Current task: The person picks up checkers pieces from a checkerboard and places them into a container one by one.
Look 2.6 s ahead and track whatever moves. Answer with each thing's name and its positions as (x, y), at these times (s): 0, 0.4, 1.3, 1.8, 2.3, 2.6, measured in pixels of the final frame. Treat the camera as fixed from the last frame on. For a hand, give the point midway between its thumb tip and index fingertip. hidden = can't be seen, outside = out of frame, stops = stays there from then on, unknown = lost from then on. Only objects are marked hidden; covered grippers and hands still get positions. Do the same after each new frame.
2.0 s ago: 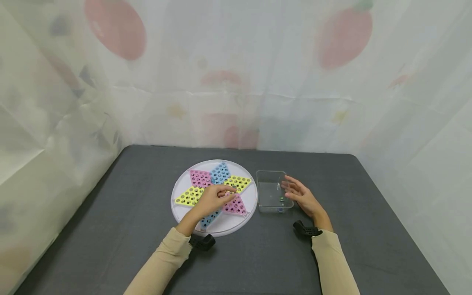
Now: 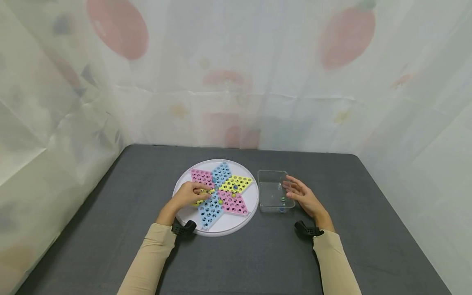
dark blue marble: (209, 196) (209, 196) (209, 195) (210, 192) (217, 186) (222, 186)
left hand: (205, 196) (203, 197) (203, 198) (204, 195) (211, 189) (216, 188)

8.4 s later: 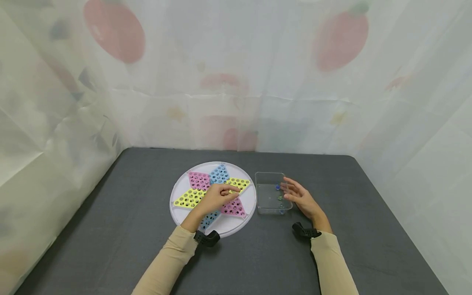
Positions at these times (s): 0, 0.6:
left hand: (234, 194) (223, 190)

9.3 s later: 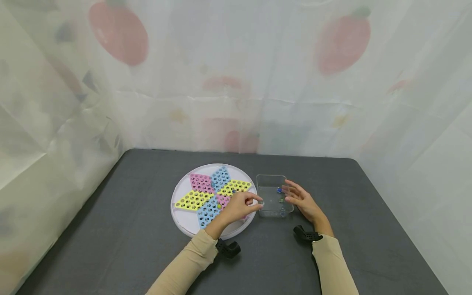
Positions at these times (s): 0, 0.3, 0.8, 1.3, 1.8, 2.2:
pale blue glass marble: (263, 203) (263, 204) (263, 204) (281, 206) stops
left hand: (258, 205) (258, 206) (259, 206) (257, 205) (250, 205) (244, 202)

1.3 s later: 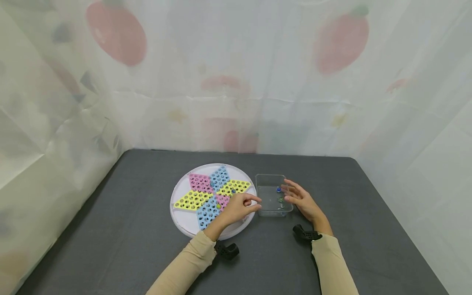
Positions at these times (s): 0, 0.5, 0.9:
left hand: (256, 205) (249, 204) (243, 202)

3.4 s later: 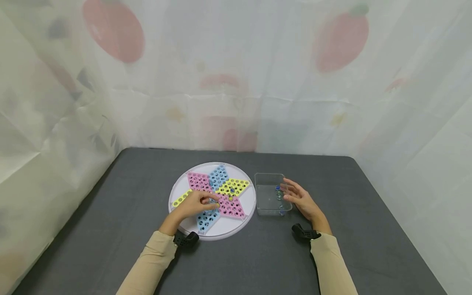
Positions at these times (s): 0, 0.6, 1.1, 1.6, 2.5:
yellow marble: (218, 205) (218, 205) (218, 206) (217, 205) (224, 198)

